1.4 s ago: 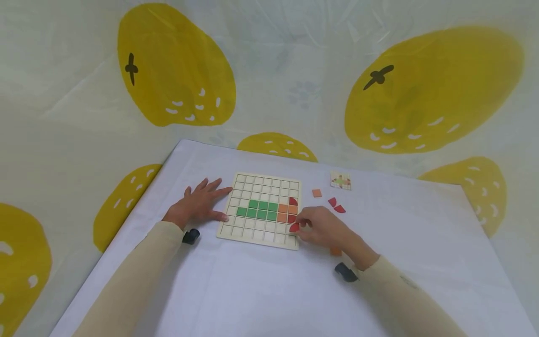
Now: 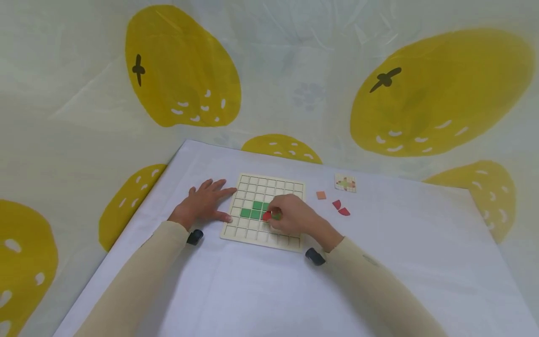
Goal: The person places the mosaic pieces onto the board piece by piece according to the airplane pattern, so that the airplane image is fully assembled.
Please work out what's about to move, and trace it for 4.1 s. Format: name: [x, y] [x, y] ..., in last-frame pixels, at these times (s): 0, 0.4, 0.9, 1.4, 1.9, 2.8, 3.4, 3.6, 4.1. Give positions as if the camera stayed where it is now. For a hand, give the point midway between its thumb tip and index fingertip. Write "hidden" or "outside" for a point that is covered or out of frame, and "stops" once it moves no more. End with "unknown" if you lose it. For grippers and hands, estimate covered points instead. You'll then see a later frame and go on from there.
red quarter-circle tile: [266, 216] [257, 210] [248, 206] stops
right hand: [273, 220] [263, 214] [257, 208] [254, 206] [260, 204] [326, 232] [324, 235] [330, 230] [332, 234]

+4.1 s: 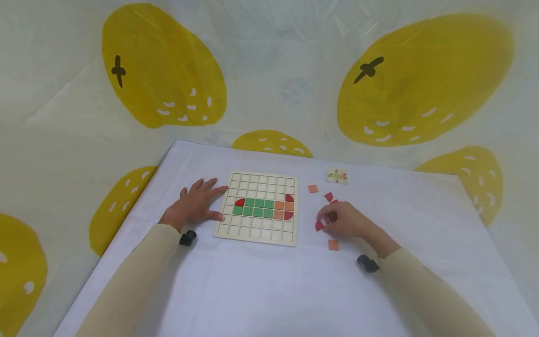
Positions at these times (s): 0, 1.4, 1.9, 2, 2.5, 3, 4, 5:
red quarter-circle tile: [319, 226] [294, 219] [271, 214] [266, 214] [245, 209] [234, 208] [231, 207] [228, 210]
right hand: [325, 226] [301, 222] [277, 218] [272, 217] [251, 212] [240, 211] [238, 210] [234, 211]

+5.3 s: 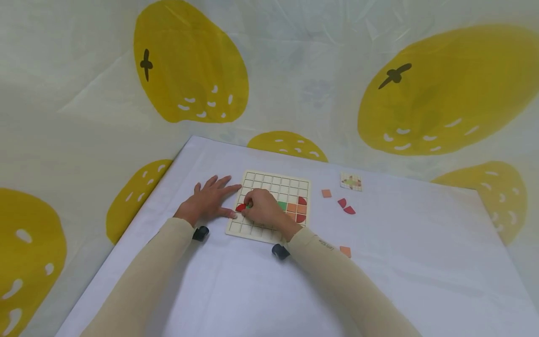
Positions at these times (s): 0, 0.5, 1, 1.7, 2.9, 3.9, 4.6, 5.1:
orange square tile: [345, 251] [345, 251] [345, 251] [345, 251] [345, 251] [344, 253] [338, 247] [328, 237]
right hand: [247, 210] [247, 210] [247, 210] [274, 203] [332, 206] [351, 255] [345, 252] [333, 243]

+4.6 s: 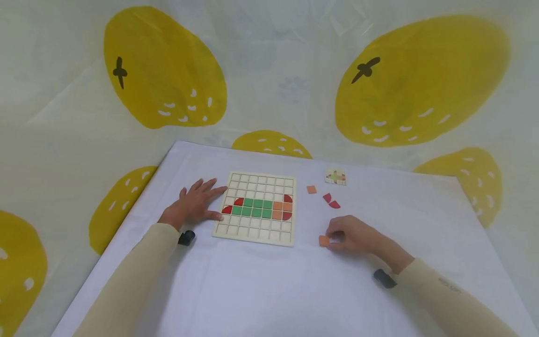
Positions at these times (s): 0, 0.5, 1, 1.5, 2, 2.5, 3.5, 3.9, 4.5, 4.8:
orange square tile: [324, 241] [313, 232] [301, 222] [290, 214] [280, 209] [271, 202] [260, 194] stops
right hand: [331, 245] [319, 237] [307, 225] [296, 218] [287, 214] [278, 207] [267, 196] [267, 197] [267, 195] [277, 193]

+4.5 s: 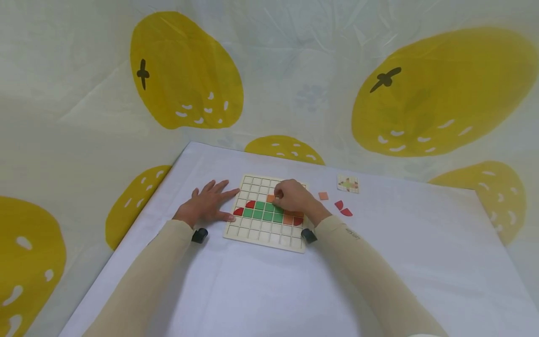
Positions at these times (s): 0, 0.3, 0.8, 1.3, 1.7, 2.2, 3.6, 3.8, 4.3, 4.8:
red quarter-circle tile: [346, 213] [346, 213] [346, 213] [347, 213] [342, 217] [341, 217] [306, 201] [303, 200] [297, 196] [290, 195]
right hand: [278, 200] [289, 198] [335, 204] [355, 213] [350, 216] [347, 218] [313, 203] [311, 202] [303, 199] [297, 197]

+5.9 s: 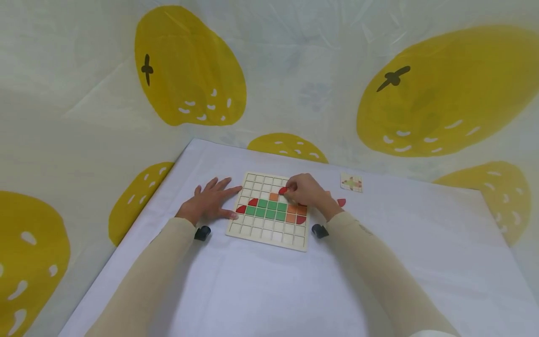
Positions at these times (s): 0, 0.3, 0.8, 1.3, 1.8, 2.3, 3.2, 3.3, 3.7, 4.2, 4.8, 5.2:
orange square tile: [328, 194] [328, 194] [328, 194] [328, 194] [328, 194] [328, 194] [327, 195] [327, 195] [326, 195] [322, 198] [314, 202] [304, 208]
right hand: [289, 193] [287, 192] [286, 191] [284, 191] [283, 191] [286, 188] [333, 195] [332, 195] [333, 195] [328, 199] [319, 205] [310, 211]

